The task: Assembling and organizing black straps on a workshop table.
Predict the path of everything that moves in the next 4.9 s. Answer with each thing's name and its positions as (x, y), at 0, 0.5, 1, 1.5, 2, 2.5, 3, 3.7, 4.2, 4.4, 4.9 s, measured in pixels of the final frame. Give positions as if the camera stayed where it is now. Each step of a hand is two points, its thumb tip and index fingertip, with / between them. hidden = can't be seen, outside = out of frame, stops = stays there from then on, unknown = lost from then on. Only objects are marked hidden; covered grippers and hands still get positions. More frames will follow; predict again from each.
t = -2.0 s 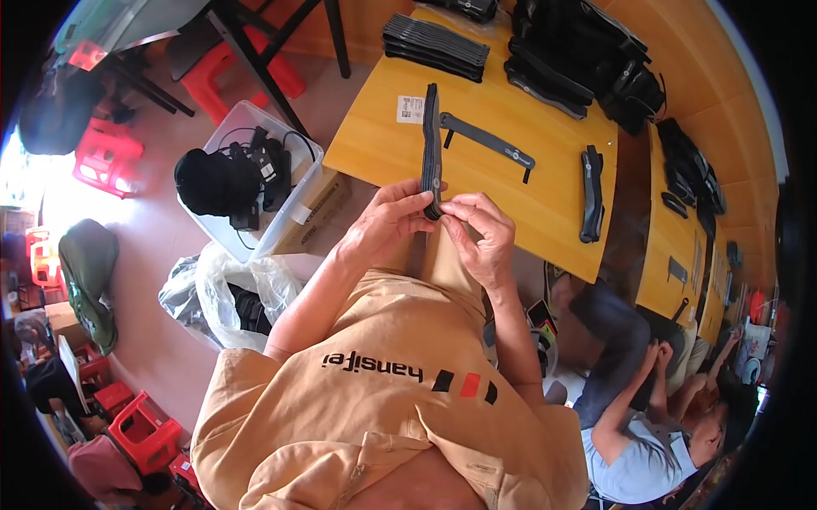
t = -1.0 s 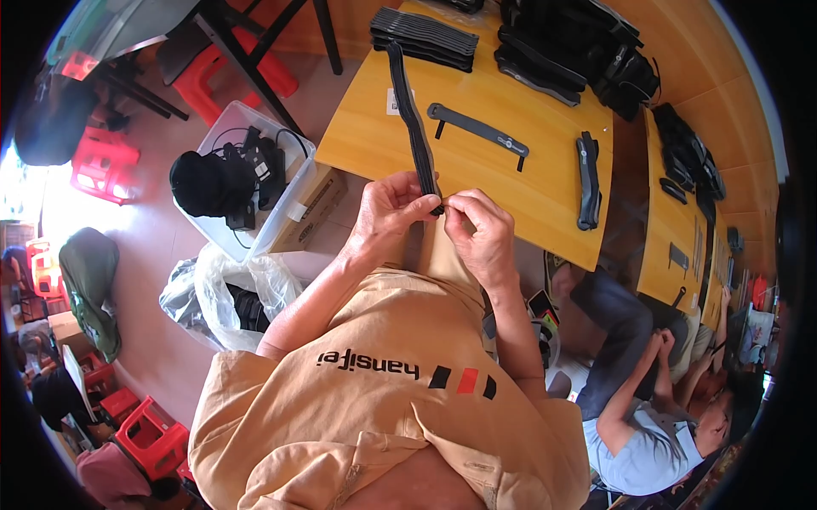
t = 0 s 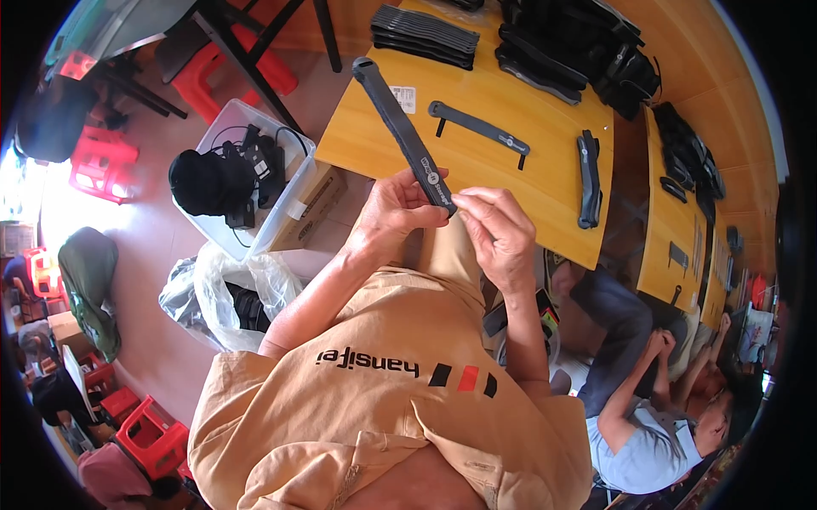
bundle of black straps: (403, 133) (410, 138) (415, 130) (410, 131) (403, 132) (397, 126) (410, 135) (413, 142) (420, 143) stops
left hand: (443, 212)/(444, 176) (440, 215)/(441, 182) (443, 212)/(439, 180) (441, 201)/(438, 178) (439, 204)/(434, 183) (431, 196)/(430, 172) (434, 207)/(434, 184) (430, 206)/(439, 190) (435, 215)/(438, 198) (433, 216)/(439, 200) (424, 218)/(429, 220)
right hand: (468, 207)/(463, 193) (458, 213)/(450, 201) (455, 214)/(454, 202) (459, 212)/(454, 197) (447, 214)/(444, 198) (447, 201)/(444, 189) (449, 213)/(446, 203) (447, 214)/(445, 203) (445, 223)/(443, 215) (446, 223)/(445, 214) (440, 216)/(439, 209)

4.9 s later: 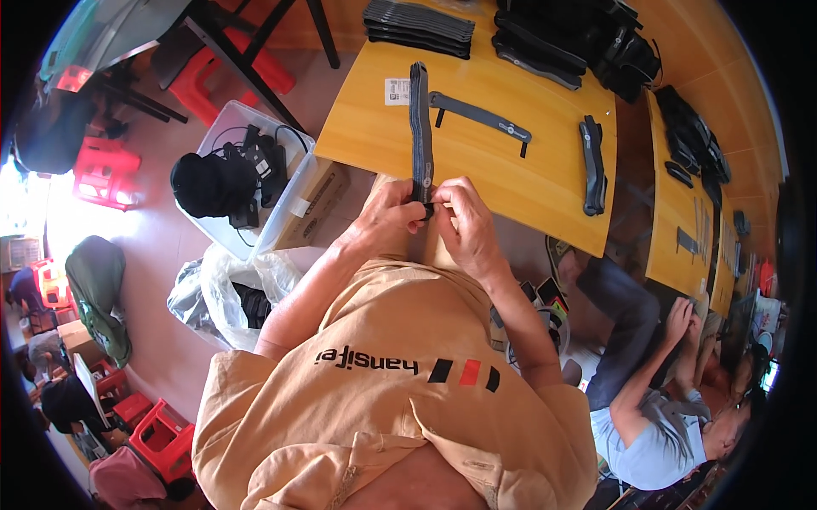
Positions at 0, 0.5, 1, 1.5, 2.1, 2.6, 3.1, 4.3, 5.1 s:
bundle of black straps: (421, 134) (430, 139) (444, 185) (459, 181) (458, 203) (326, 147) (381, 102) stops
black strap with white logo: hidden hidden hidden hidden (527, 195) (662, 214) (548, 186) (474, 129) (473, 126)
left hand: (424, 209)/(430, 210) (423, 202)/(430, 212) (444, 209)/(417, 234) (440, 194)/(425, 231) (400, 204)/(367, 232) (252, 169)/(242, 207) (337, 148)/(343, 185) (433, 113)/(428, 118) (431, 110)/(422, 110)
right hand: (441, 206)/(439, 199) (446, 203)/(444, 199) (441, 213)/(440, 216) (428, 211)/(455, 207) (569, 177)/(571, 206) (678, 198)/(673, 230) (592, 208)/(587, 205) (526, 147)/(527, 149) (525, 145)/(526, 146)

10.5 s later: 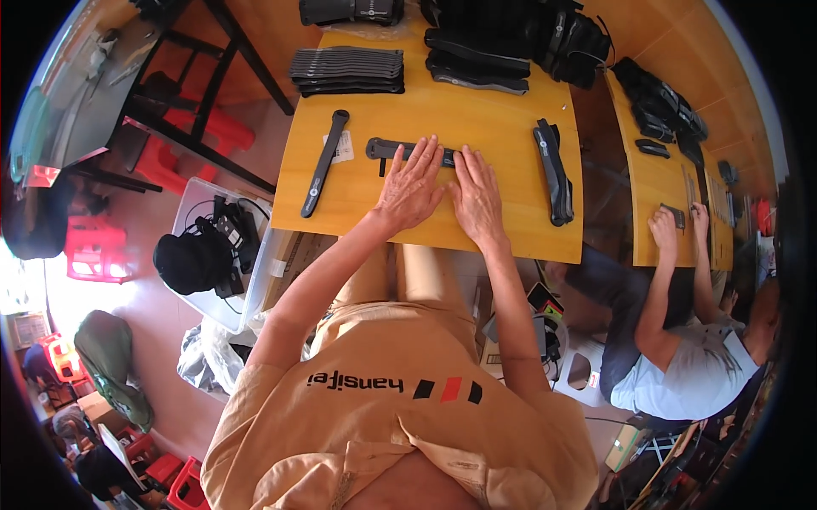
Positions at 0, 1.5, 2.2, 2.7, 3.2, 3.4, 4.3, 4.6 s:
bundle of black straps: (324, 162) (322, 201) (374, 200) (350, 201) (349, 203) (345, 206) (326, 227) (303, 239)
left hand: (440, 188)/(437, 147) (337, 227)/(335, 233) (365, 241)/(389, 239) (371, 245)/(383, 228) (380, 248)/(388, 233) (378, 247)/(386, 231) (359, 275)/(343, 289) (342, 275)/(329, 290)
right hand: (456, 182)/(460, 156) (425, 223)/(425, 212) (387, 270)/(382, 261) (393, 268)/(389, 262) (399, 264)/(395, 259) (399, 262)/(396, 258) (365, 272)/(365, 268) (349, 272)/(349, 269)

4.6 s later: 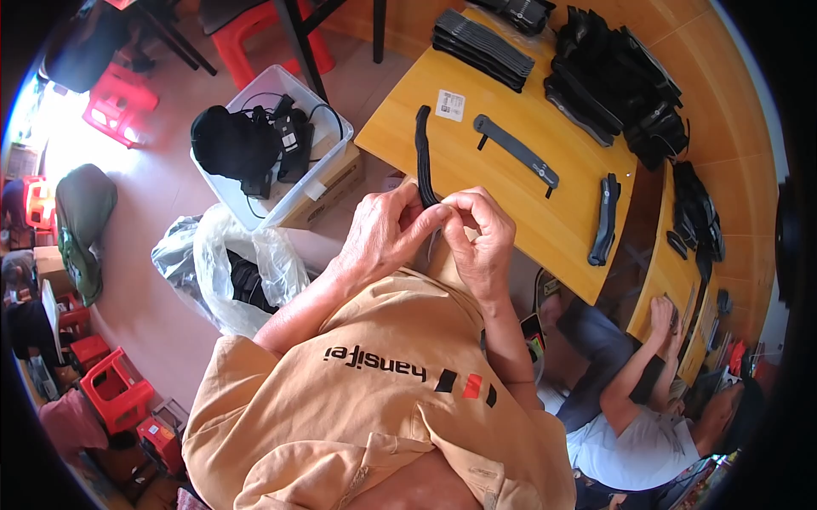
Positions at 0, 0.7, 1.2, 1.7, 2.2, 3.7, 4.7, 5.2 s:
bundle of black straps: (423, 158) (464, 150) (456, 166) (472, 169) (478, 189) (415, 117) stops
black strap with white logo: hidden hidden hidden hidden (527, 197) (538, 255) (508, 167) (506, 159)
left hand: (440, 210)/(412, 220) (429, 204)/(422, 218) (440, 200)/(423, 216) (444, 207)/(431, 225) (416, 186)/(389, 214) (543, 238)/(548, 215) (479, 147)/(473, 147) (477, 135)/(470, 133)
right hand: (447, 210)/(450, 207) (444, 207)/(446, 206) (449, 204)/(445, 207) (437, 210)/(457, 215) (565, 193)/(550, 212) (554, 270)/(564, 259) (550, 200)/(550, 199) (547, 189)/(549, 190)

